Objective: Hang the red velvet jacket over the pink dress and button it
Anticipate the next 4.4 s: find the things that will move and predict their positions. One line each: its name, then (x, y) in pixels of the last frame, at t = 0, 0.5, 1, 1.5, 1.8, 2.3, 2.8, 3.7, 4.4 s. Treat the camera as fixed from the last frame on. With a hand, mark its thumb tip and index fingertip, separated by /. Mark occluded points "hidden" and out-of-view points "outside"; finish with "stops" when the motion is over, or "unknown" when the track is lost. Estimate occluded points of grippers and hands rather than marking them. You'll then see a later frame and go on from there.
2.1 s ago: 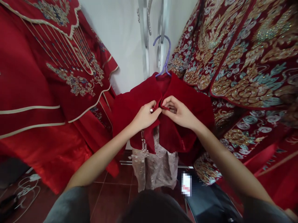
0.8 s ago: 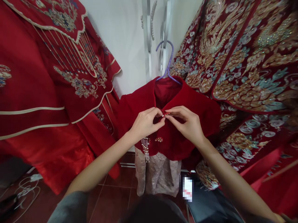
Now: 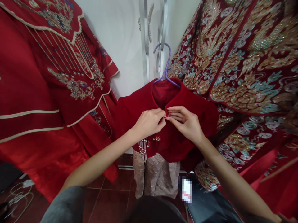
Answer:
left hand: (164, 119)/(163, 121) (166, 121)/(166, 118) (159, 122)/(163, 118) (163, 121)/(164, 119) (163, 123)/(164, 119) (162, 126)/(164, 120) (158, 123)/(157, 122) (145, 136)/(144, 134) (146, 132)/(142, 127)
right hand: (167, 119)/(169, 111) (167, 119)/(170, 108) (157, 145)/(163, 129) (190, 145)/(185, 143) (196, 145)/(192, 146) (164, 140)/(168, 131) (176, 140)/(178, 137) (149, 141)/(151, 135) (148, 130)/(146, 126)

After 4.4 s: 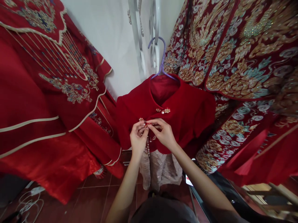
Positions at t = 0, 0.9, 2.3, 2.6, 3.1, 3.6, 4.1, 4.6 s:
left hand: (148, 128)/(144, 123) (148, 128)/(146, 124) (154, 144)/(153, 141) (155, 145)/(153, 140) (156, 144)/(152, 140) (156, 143)/(152, 140) (155, 143)/(153, 141) (146, 139)/(146, 137)
right hand: (151, 125)/(148, 122) (153, 124)/(149, 122) (159, 141)/(159, 140) (161, 142)/(160, 141) (157, 142)/(156, 140) (160, 138)/(156, 135) (158, 138)/(155, 136) (164, 138)/(162, 137)

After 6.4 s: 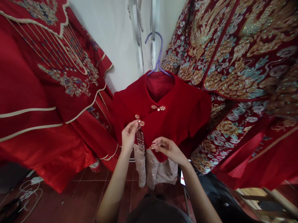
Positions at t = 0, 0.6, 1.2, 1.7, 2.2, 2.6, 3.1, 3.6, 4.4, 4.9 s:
red velvet jacket: (160, 114) (160, 115) (162, 116) (160, 115) (159, 115) (158, 102) (158, 96) (118, 109) (109, 113) (117, 122)
pink brocade dress: (155, 169) (155, 169) (155, 169) (155, 169) (155, 169) (155, 169) (155, 169) (156, 147) (157, 146) (160, 147)
left hand: (138, 124)/(138, 122) (142, 119)/(134, 115) (158, 109)/(160, 108) (158, 109)/(160, 109) (155, 105)/(156, 101) (142, 109)/(140, 91) (116, 95)/(119, 86) (112, 89)/(113, 90) (97, 84)/(96, 84) (114, 93)/(114, 92)
right hand: (154, 147)/(153, 143) (154, 150)/(154, 148) (159, 153)/(159, 153) (161, 144)/(160, 143) (164, 109)/(172, 100) (174, 109)/(171, 98) (212, 91)/(215, 77) (192, 91)/(191, 95) (188, 92)/(190, 96) (188, 92)/(188, 96)

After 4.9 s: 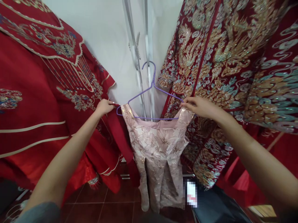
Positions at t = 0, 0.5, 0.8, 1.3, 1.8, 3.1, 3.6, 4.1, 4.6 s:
red velvet jacket: (119, 133) (127, 99) (125, 106) (121, 118) (116, 131) (115, 146) (125, 148) (124, 149) (116, 145)
pink brocade dress: (158, 155) (156, 153) (158, 152) (156, 150) (156, 153) (157, 168) (166, 167) (161, 165) (160, 160)
left hand: (117, 107)/(117, 106) (125, 81)/(125, 80) unknown
right hand: (181, 104)/(182, 107) (180, 104)/(181, 107) (180, 104)/(182, 107) (181, 104)/(184, 107) (185, 104)/(183, 105) (210, 132)/(210, 133) (220, 120)/(220, 120) (190, 103)/(189, 104) (186, 100)/(185, 102)

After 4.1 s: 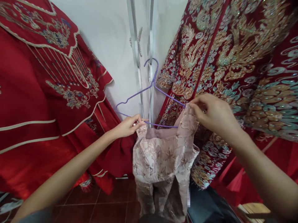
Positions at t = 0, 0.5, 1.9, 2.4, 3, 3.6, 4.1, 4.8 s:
red velvet jacket: (122, 152) (114, 148) (102, 153) (105, 152) (105, 156) (107, 154) (108, 154) (109, 151)
pink brocade dress: (162, 170) (161, 165) (154, 162) (153, 162) (153, 165) (155, 163) (155, 163) (155, 161)
left hand: (145, 124)/(139, 125) (124, 113)/(121, 116) (104, 116)/(105, 118) (104, 113)/(104, 114) (104, 117)/(104, 120) (107, 115)/(107, 118) (109, 114)/(108, 118) (112, 112)/(112, 113)
right hand: (193, 106)/(191, 107) (188, 103)/(187, 105) (183, 106)/(184, 108) (185, 105)/(186, 107) (181, 106)/(184, 109) stops

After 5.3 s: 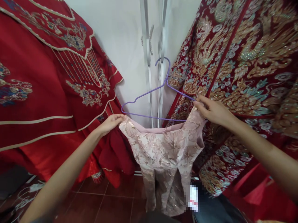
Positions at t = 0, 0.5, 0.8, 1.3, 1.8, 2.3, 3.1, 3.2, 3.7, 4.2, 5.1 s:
red velvet jacket: (119, 150) (118, 149) (119, 145) (115, 152) (114, 152) (120, 138) (122, 116) (129, 107) (127, 110) (142, 111) (156, 109)
pink brocade dress: (165, 164) (166, 164) (163, 163) (160, 161) (162, 164) (166, 161) (170, 155) (171, 156) (165, 157) stops
left hand: (127, 118)/(127, 120) (128, 113)/(126, 116) (127, 112)/(125, 113) (122, 114)/(120, 116) (121, 114)/(120, 117) (138, 105)/(138, 103) (134, 85)/(131, 86) (139, 78)/(137, 80) (142, 81)/(139, 83) (149, 90)/(148, 94) (148, 92)/(147, 94)
right hand: (193, 104)/(198, 108) (193, 105)/(197, 108) (193, 105)/(196, 107) (193, 99)/(189, 97) (193, 99)/(189, 97) (194, 99)/(190, 96) (193, 99)/(188, 100) (192, 93)/(186, 103) (161, 103)/(162, 105) (155, 106)/(156, 111) (191, 96)/(195, 99)

